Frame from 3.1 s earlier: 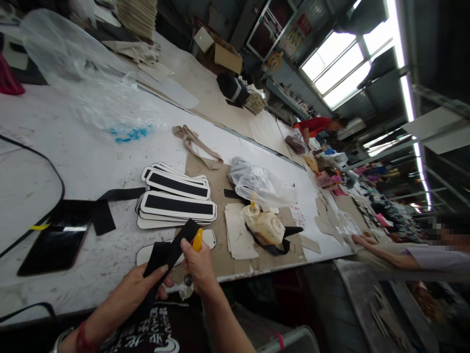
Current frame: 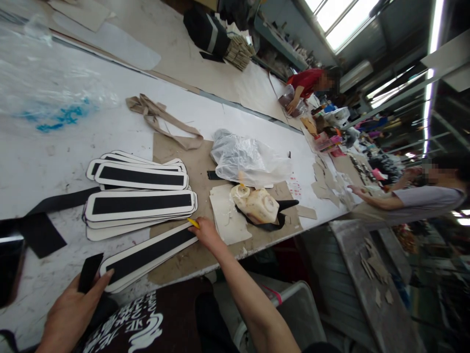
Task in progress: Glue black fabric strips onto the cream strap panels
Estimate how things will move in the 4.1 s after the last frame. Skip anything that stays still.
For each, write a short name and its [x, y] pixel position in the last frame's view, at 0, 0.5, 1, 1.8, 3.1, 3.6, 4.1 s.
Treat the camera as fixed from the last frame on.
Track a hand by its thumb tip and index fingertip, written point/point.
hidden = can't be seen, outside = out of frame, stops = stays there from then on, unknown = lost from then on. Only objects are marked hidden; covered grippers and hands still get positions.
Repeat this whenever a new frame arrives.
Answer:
yellow-handled glue brush: [195, 225] [196, 224] [205, 227] [210, 237] [205, 209] [202, 201] [196, 195]
cream strap panel: [149, 254] [149, 254] [149, 254] [145, 261] [132, 217] [132, 208] [139, 205]
black fabric strip: [149, 254] [152, 252] [151, 254] [145, 260] [132, 217] [132, 208] [139, 205]
bunch of black fabric strips: [90, 275] [91, 272] [92, 270] [54, 289] hidden hidden hidden
right hand: [189, 229]/[193, 227] [189, 229]/[193, 228] [202, 227]/[200, 230] [195, 232]/[202, 234] [190, 200]/[197, 205] [188, 192]/[195, 199] [188, 194]/[192, 200]

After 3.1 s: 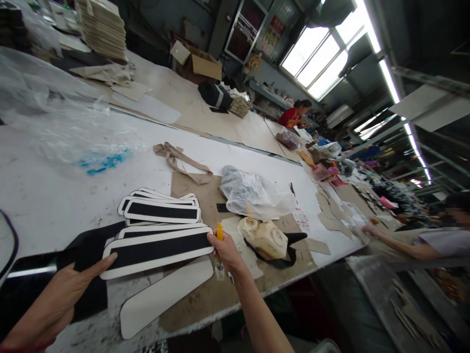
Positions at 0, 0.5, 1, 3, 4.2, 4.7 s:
yellow-handled glue brush: [220, 243] [218, 236] [211, 229] [234, 235] [272, 224] [264, 219]
cream strap panel: [158, 251] [158, 241] [161, 239] [167, 240] stops
black fabric strip: [158, 251] [158, 241] [161, 239] [167, 241] stops
right hand: [208, 234]/[213, 240] [206, 227]/[211, 233] [203, 228]/[207, 234] [234, 239]/[234, 239] [270, 221]/[267, 221] [262, 217]/[259, 218]

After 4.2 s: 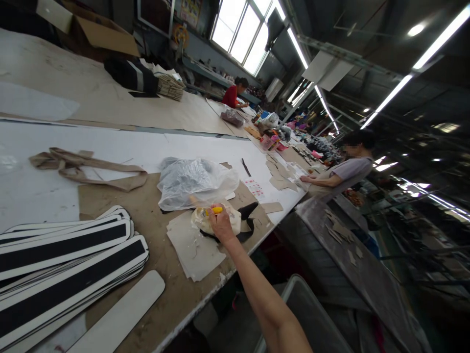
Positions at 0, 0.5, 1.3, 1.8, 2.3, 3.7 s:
yellow-handled glue brush: [214, 210] [208, 207] [210, 219] [162, 282] outside [109, 352]
right hand: [210, 208]/[209, 209] [204, 206]/[203, 208] [202, 214]/[206, 216] [164, 277]/[162, 273] outside outside

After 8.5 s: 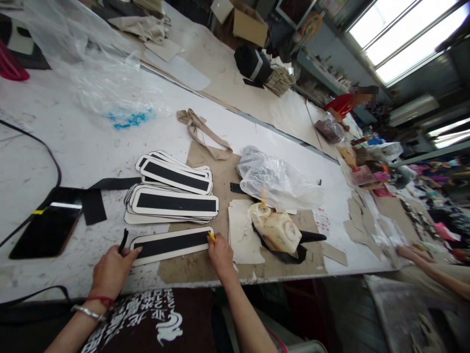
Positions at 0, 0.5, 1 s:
yellow-handled glue brush: [213, 238] [216, 236] [224, 242]

